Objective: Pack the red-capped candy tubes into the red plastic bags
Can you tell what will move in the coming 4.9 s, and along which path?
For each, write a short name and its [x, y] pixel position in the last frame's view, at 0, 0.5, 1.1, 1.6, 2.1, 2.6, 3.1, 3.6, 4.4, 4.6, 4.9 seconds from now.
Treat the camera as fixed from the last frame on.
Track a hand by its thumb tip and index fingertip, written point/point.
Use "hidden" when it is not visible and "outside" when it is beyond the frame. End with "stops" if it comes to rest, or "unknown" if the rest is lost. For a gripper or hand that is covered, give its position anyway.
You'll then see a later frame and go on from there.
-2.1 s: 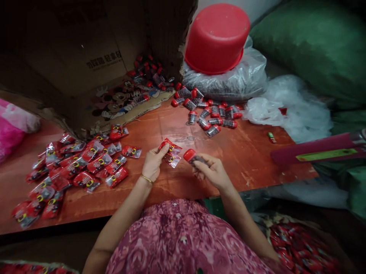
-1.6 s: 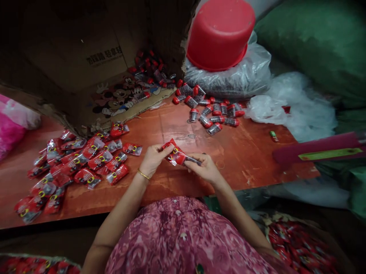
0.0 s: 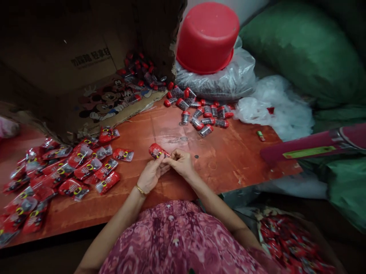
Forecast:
red printed plastic bag: [158, 152] [115, 145] stops
red printed plastic bag: hidden [166, 161] [166, 153] [166, 150] [168, 153] [158, 150] [163, 156] [160, 154] [162, 154] stops
red-capped candy tube: [205, 131] [199, 137] [185, 147] [185, 147] [185, 147] [185, 147] [185, 147] [187, 149] [178, 163] [177, 163] [175, 161]
left hand: [165, 154]/[168, 159] [158, 153]/[156, 149] [164, 154]/[162, 148] [167, 154]/[167, 155] [168, 155]/[168, 157] [158, 149]/[160, 149] [165, 154]/[164, 157] [161, 151]/[160, 155] [159, 150]/[160, 154] [160, 151]/[162, 155] [163, 152]/[162, 155]
right hand: [163, 157]/[172, 162] [194, 141]/[194, 135] [169, 153]/[167, 156] [173, 153]/[173, 162] [177, 146]/[176, 156] [170, 142]/[167, 138] [174, 152]/[173, 154] [186, 152]/[185, 150] [183, 168]/[179, 158] [182, 169]/[176, 160] [180, 167]/[176, 157]

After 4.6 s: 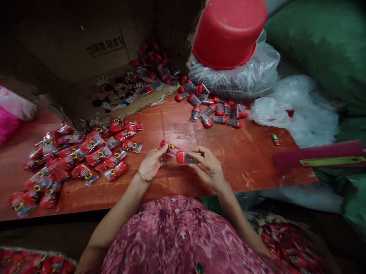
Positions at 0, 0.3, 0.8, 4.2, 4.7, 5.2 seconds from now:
red printed plastic bag: [170, 148] [172, 151] [163, 145] hidden hidden hidden
red-capped candy tube: [187, 158] [185, 156] [170, 149] hidden hidden hidden
right hand: [190, 164]/[185, 154] [188, 162]/[185, 152] [177, 157]/[178, 148] unknown

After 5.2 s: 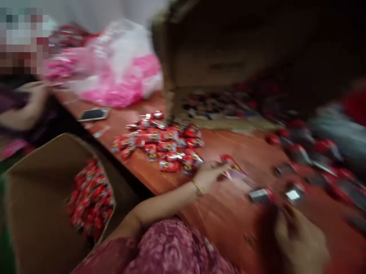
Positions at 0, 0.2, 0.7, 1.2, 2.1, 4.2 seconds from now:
red printed plastic bag: [232, 165] [239, 165] [242, 167] [256, 177] [256, 180] [196, 127]
red-capped candy tube: [261, 196] [261, 196] [264, 190] [269, 211] [255, 191] hidden
red-capped candy tube: hidden [298, 169] [298, 169] [298, 169] [298, 169] [313, 177]
left hand: [230, 165]/[233, 172] [241, 162]/[235, 168] [246, 168]/[237, 170] [261, 179]/[250, 181] [273, 199]/[261, 190] [204, 140]/[195, 143]

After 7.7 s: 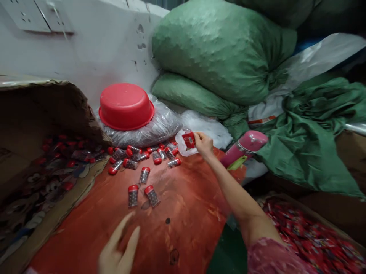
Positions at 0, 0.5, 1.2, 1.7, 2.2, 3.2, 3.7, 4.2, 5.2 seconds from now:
stack of red plastic bags: [189, 140] [182, 197] [154, 207] [167, 235] [152, 257] [123, 271] [113, 254] [116, 250] [103, 266]
small stack of red plastic bags: hidden hidden [192, 162] [201, 165] stops
left hand: [135, 232]/[129, 214] [177, 188]/[179, 186] [140, 192]/[155, 191] [155, 211]/[166, 209] [155, 232]/[162, 231] [116, 261]/[129, 254] [111, 263]/[104, 252] [116, 252]/[114, 237] [120, 262]/[125, 253]
right hand: [195, 133]/[190, 136] [178, 195]/[175, 183] [194, 166]/[196, 159] [167, 257]/[165, 228] [156, 263]/[160, 255] [143, 247]/[140, 242] [117, 243]/[126, 246] [122, 241]/[129, 238] [127, 248]/[129, 255]

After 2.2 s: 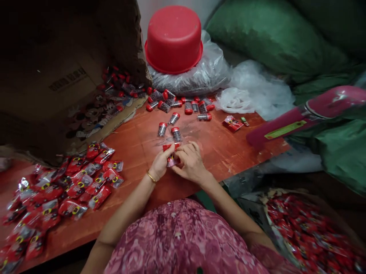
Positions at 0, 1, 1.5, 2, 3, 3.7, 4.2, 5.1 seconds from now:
red-capped candy tube: [176, 135] [176, 135] [176, 135] [176, 135] [176, 135] [175, 145] [171, 159] [170, 160]
stack of red plastic bags: [171, 155] [152, 157] [146, 150] [147, 151] [141, 151] stops
left hand: [176, 143]/[180, 147] [148, 150]/[155, 152] [144, 152]/[140, 145] [146, 151]/[146, 144] [151, 148]/[153, 150] [145, 144]/[149, 148] [145, 147]/[151, 152] [157, 152]/[157, 149]
right hand: [172, 162]/[175, 160] [164, 153]/[162, 152] [147, 148]/[152, 153] [150, 149]/[154, 151] [155, 148]/[155, 153] [173, 147]/[175, 144] [168, 161]/[170, 159] [168, 159]/[170, 160]

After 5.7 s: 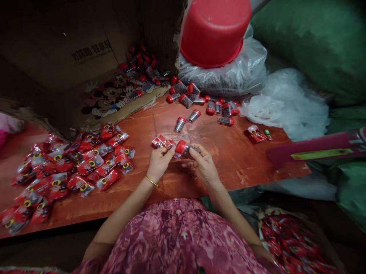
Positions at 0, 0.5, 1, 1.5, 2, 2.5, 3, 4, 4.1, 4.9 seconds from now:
red-capped candy tube: [186, 149] [185, 146] [192, 159] [185, 157] [182, 149] [177, 148] [163, 151] hidden hidden hidden
red-capped candy tube: [180, 124] [180, 124] [180, 124] [180, 124] [180, 124] [180, 124] [180, 124] [180, 124] [180, 125] [188, 139]
red printed plastic bag: [172, 147] [173, 145] [171, 148] [172, 147] [172, 141] [168, 143] [153, 146] [109, 138] hidden hidden
left hand: [176, 147]/[175, 155] [175, 147]/[175, 150] [170, 141]/[171, 146] [176, 147]/[174, 146] [178, 148]/[174, 144] [177, 148]/[175, 150] [163, 142]/[168, 144] [104, 135]/[116, 136] [77, 139]/[97, 136] [163, 141]/[164, 139]
right hand: [191, 150]/[190, 147] [188, 147]/[189, 147] [195, 158]/[195, 157] [187, 156]/[187, 156] [187, 152]/[184, 152] [177, 151]/[178, 152] [170, 155]/[168, 153] [162, 130]/[170, 128] [171, 126]/[179, 119] [181, 146]/[181, 141]

